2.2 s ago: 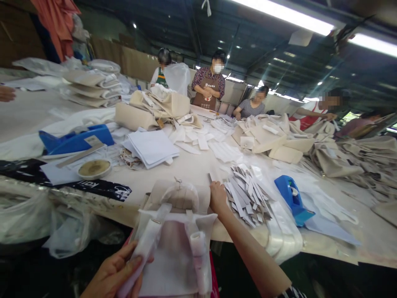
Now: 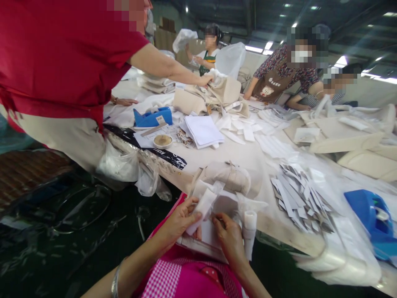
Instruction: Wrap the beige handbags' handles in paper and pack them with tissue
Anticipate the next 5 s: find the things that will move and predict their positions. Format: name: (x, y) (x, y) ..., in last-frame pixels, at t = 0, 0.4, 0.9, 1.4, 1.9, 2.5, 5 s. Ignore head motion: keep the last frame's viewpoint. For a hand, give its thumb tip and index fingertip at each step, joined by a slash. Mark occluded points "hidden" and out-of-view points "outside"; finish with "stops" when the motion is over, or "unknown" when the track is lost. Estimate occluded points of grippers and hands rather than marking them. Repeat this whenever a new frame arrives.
beige handbag with wrapped straps: (220, 214) (220, 213) (220, 217) (221, 224) (221, 226) (223, 225) (237, 215)
paper strip: (209, 216) (206, 208) (191, 200) (201, 195) (193, 189) (191, 189) (221, 201)
left hand: (205, 212)/(203, 206) (204, 209)/(195, 207) (203, 210)/(203, 214) (203, 211)/(204, 219) (209, 217)/(208, 214) (208, 213)/(207, 218) (215, 217)/(201, 209)
right hand: (214, 217)/(212, 220) (205, 205)/(205, 209) (206, 208)/(205, 210) (215, 212)/(208, 219) (201, 200)/(198, 208) (200, 201)/(199, 204) (336, 234)/(333, 240)

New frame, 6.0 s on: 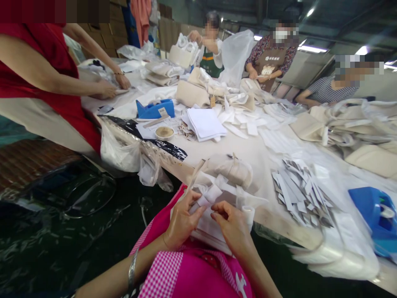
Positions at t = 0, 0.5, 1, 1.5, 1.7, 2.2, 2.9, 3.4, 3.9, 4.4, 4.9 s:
beige handbag with wrapped straps: (222, 203) (224, 203) (226, 200) (224, 202) (218, 194) (219, 187) (219, 187) (219, 187) (219, 187) (219, 187) (221, 207)
brown hang tag with string: hidden hidden hidden hidden hidden hidden (202, 116) (255, 149) (282, 161) (334, 186) (309, 198)
left hand: (205, 206)/(202, 201) (207, 207)/(204, 197) (207, 206)/(204, 194) (212, 176)/(215, 165) (238, 169)/(241, 161) (188, 138)/(194, 137) (210, 93)/(204, 99) (303, 110)/(286, 115) (331, 112)/(317, 116) (269, 158)/(268, 161) (244, 180)/(252, 181)
right hand: (214, 212)/(211, 211) (212, 205)/(212, 200) (207, 205)/(213, 191) (253, 180)/(257, 167) (247, 166)/(246, 159) (254, 156)/(249, 156) (257, 141)/(250, 140) (247, 135)/(246, 133) (271, 139)/(268, 134) (314, 148)/(304, 157) (257, 177)/(249, 179)

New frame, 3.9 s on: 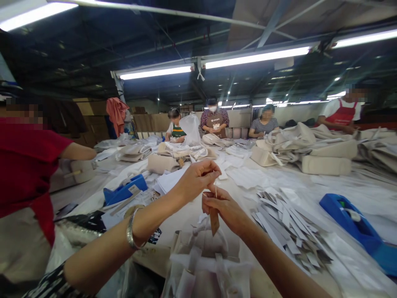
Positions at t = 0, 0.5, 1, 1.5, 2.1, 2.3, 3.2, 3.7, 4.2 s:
beige handbag with wrapped straps: (206, 263) (206, 263) outside outside outside outside outside outside outside
brown hang tag with string: (214, 220) (262, 225) (260, 245) (258, 264) (230, 252) (227, 253) (215, 258) (223, 256) (231, 254)
left hand: (222, 174)/(219, 177) (213, 216)/(215, 219) (213, 245)/(222, 242) (222, 263)/(231, 259) (216, 251)/(216, 242) (215, 253)/(213, 241) (210, 276)/(213, 250) (221, 272)/(231, 265) (224, 242)/(232, 243)
right hand: (204, 201)/(201, 197) (235, 196)/(236, 204) (228, 234)/(222, 240) (229, 241)/(235, 250) (233, 240)/(236, 244) (232, 244)/(234, 245) (229, 252)/(225, 262) (239, 271)/(222, 265) (249, 273)/(240, 268)

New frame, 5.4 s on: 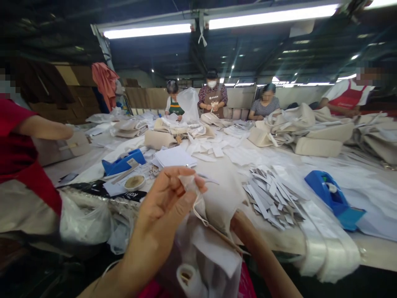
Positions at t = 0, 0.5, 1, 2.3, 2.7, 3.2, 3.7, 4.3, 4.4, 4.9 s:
beige handbag with wrapped straps: (208, 228) (217, 239) (205, 190) (179, 181) (183, 178) (187, 182) (196, 191) (200, 196) (196, 197) (198, 187)
left hand: (195, 193)/(194, 177) (204, 122)/(214, 119) (191, 153)/(191, 155) (166, 204)/(167, 197) (175, 182)/(178, 171) (173, 186)/(182, 176) (176, 186)/(182, 176) (182, 194)/(187, 184) (181, 195)/(186, 184) (198, 186)/(205, 173)
right hand: (227, 205)/(221, 206) (246, 204)/(237, 198) (229, 178)/(228, 182) (181, 168)/(185, 167) (183, 168)/(186, 168) (183, 184)/(180, 175) (206, 172)/(209, 157) (218, 183)/(216, 167) (208, 188)/(202, 175) (202, 195)/(196, 187)

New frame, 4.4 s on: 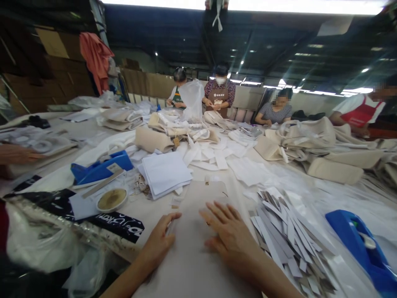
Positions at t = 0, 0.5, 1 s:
beige handbag with wrapped straps: (192, 248) (198, 241) (204, 250)
left hand: (171, 236)/(180, 215) (197, 225)/(207, 203) (207, 231)/(215, 211)
right hand: (211, 236)/(204, 211) (201, 242)/(194, 225) (220, 214)/(212, 208)

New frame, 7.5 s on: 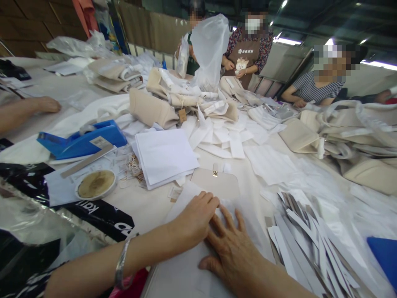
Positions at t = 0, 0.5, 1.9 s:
white tissue sheet: (208, 236) (212, 242) (211, 249)
left hand: (205, 218)/(219, 212) (210, 209)/(207, 206) (212, 227)/(224, 220)
right hand: (202, 265)/(195, 220) (223, 223)/(224, 211) (233, 212)/(232, 214)

